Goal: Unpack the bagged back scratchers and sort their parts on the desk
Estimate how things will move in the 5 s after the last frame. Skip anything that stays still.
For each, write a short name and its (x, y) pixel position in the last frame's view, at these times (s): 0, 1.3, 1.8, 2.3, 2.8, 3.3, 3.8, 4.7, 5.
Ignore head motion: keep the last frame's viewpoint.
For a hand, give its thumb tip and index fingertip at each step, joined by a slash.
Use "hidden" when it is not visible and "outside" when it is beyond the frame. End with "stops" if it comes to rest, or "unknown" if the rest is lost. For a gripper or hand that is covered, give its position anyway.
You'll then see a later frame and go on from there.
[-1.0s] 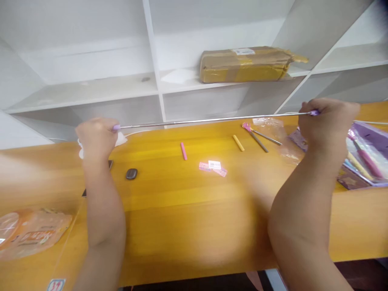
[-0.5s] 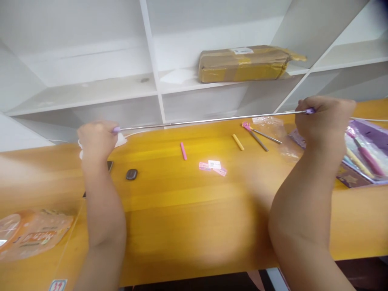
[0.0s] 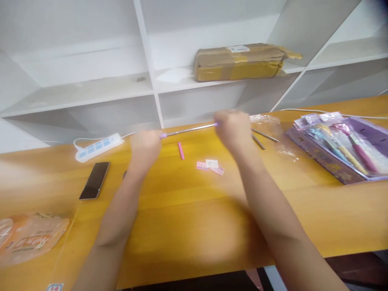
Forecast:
purple telescopic back scratcher: (189, 130) (177, 148) (180, 148) (177, 142) (187, 133) (180, 122) (213, 155) (201, 179) (199, 180)
clear plastic bag: (281, 137) (281, 137) (269, 127) (252, 111) (225, 87) (166, 115) (148, 156) (153, 158) (156, 160)
left hand: (158, 136)/(158, 144) (167, 152)/(166, 157) (169, 153)/(168, 157) (175, 149)/(175, 146) (190, 146)/(190, 147) (192, 140)/(188, 145) (173, 168)/(172, 170) (171, 166)/(171, 171) (175, 170)/(176, 174)

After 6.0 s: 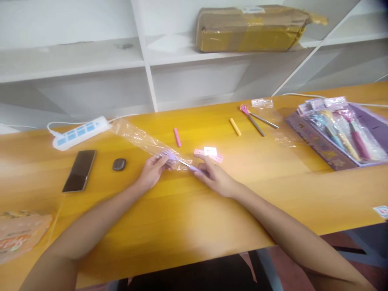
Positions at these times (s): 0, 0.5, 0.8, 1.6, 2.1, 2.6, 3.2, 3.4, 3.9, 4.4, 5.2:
purple telescopic back scratcher: (185, 164) (177, 162) (176, 162) (174, 165) (173, 164) (172, 164) (171, 164) (171, 163) (165, 158) (162, 159) (166, 162)
clear plastic bag: (150, 145) (147, 150) (147, 148) (157, 150) (163, 156) (166, 156) (164, 157) stops
left hand: (169, 157)/(170, 159) (174, 162)/(176, 167) (174, 163)/(175, 167) (178, 168)/(177, 172) (185, 181)/(187, 178) (186, 184)/(190, 184) (185, 184)/(189, 181) (184, 181)/(186, 174) (174, 163)/(173, 162) (172, 162)/(169, 161) (179, 170)/(177, 169)
right hand: (195, 172)/(192, 158) (196, 174)/(193, 178) (194, 177)/(191, 178) (198, 186)/(192, 174) (195, 188)/(189, 174) (192, 189)/(188, 179) (191, 186)/(191, 187) (191, 183)/(189, 187) (193, 182)/(193, 185) (198, 178)/(196, 179) (193, 184)/(191, 184)

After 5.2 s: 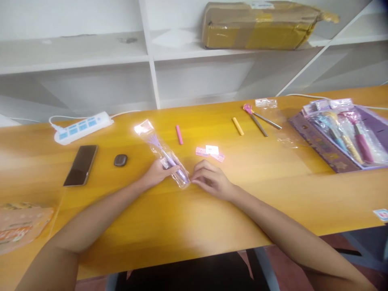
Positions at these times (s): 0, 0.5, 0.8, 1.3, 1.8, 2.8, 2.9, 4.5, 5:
purple telescopic back scratcher: (168, 159) (172, 161) (171, 160) (171, 160) (175, 162) (183, 167) (183, 167) (182, 178) (181, 203)
clear plastic bag: (164, 155) (166, 154) (165, 153) (166, 154) (171, 156) (180, 159) (180, 159) (179, 171) (182, 202)
left hand: (181, 167)/(178, 166) (189, 182)/(187, 174) (190, 183)/(188, 174) (190, 187)/(189, 178) (193, 191)/(190, 183) (191, 195)/(189, 186) (190, 195)/(188, 186) (177, 169)/(179, 167) (174, 157)/(174, 154)

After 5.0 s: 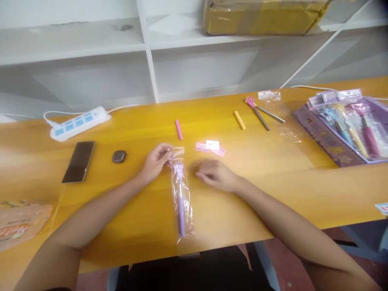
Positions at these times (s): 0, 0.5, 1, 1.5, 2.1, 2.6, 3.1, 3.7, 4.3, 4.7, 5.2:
purple telescopic back scratcher: (180, 200) (185, 215) (185, 215) (183, 216) (181, 218) (182, 216) (183, 215) (182, 212) stops
clear plastic bag: (181, 198) (187, 215) (187, 215) (185, 216) (183, 216) (184, 215) (185, 214) (185, 212) stops
pale purple label card: (212, 145) (212, 144) (211, 144) (215, 138) (198, 157) (192, 148) (191, 153) (188, 149) (183, 152) (181, 155) (181, 157)
left hand: (173, 153)/(173, 150) (181, 168)/(183, 160) (182, 165)/(183, 162) (176, 159)/(175, 158) (177, 159)/(181, 160) (176, 159)/(182, 158) (176, 158)/(182, 157) (172, 155)/(181, 156) (170, 154)/(179, 154) stops
right hand: (198, 175)/(207, 182) (212, 148)/(211, 142) (209, 148)/(211, 144) (220, 140)/(218, 134) (196, 156)/(191, 151) (191, 152)/(193, 138) (190, 152)/(190, 145) (190, 153)/(192, 146) (186, 154)/(191, 151) (186, 154)/(186, 153) (188, 154)/(185, 154)

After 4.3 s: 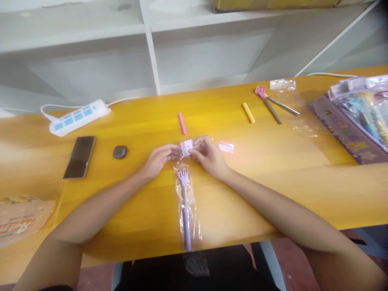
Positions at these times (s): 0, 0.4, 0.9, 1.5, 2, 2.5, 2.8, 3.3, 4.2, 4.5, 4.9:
pale purple label card: (187, 148) (184, 150) (184, 153) (185, 156) (185, 159) (185, 162) (185, 161) (186, 162) (185, 161) stops
left hand: (172, 150)/(182, 149) (172, 150)/(182, 148) (174, 150)/(185, 148) (175, 151)/(186, 148) (174, 151)/(185, 148) (174, 151)/(186, 148) (174, 151)/(186, 148) (185, 164)/(185, 144) (186, 170)/(187, 152) (185, 165)/(186, 153) (185, 164)/(185, 153)
right hand: (189, 150)/(195, 146) (189, 150)/(190, 148) (191, 149)/(188, 149) (191, 150)/(185, 152) (190, 154)/(184, 156) (192, 156)/(184, 158) (192, 152)/(189, 145) (191, 150)/(192, 151) (189, 163)/(190, 168) (188, 162)/(191, 169) (187, 162)/(197, 164)

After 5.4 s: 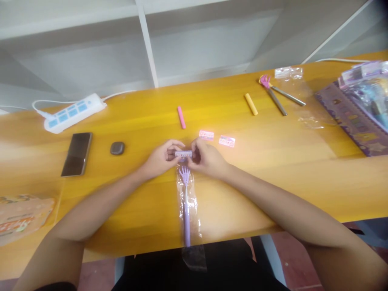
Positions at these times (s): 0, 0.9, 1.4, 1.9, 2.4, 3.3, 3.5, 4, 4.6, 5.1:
purple telescopic back scratcher: (186, 205) (196, 182) outside outside hidden hidden hidden hidden hidden hidden
clear plastic bag: (188, 205) (195, 180) outside outside hidden hidden hidden hidden hidden hidden
pale purple label card: (184, 154) (170, 142) outside outside hidden hidden hidden hidden hidden hidden
yellow claw with metal shaft: (284, 94) (284, 94) (284, 94) (284, 94) (284, 94) (296, 81) (299, 78) (237, 99) (202, 81) (186, 101)
yellow handle grip: (251, 104) (251, 104) (251, 104) (251, 104) (251, 104) (251, 104) (251, 104) (206, 130) (168, 153) (173, 160)
left hand: (183, 160)/(184, 148) (165, 138)/(163, 132) (167, 141)/(170, 135) (168, 142)/(171, 138) (170, 143)/(173, 140) (171, 145)/(174, 144) (171, 145)/(175, 144) (172, 146)/(175, 144) (176, 148)/(174, 152) (184, 167)/(165, 166)
right hand: (188, 160)/(194, 153) (195, 187)/(202, 189) outside (368, 104)/outside (335, 74)/(335, 72) unknown

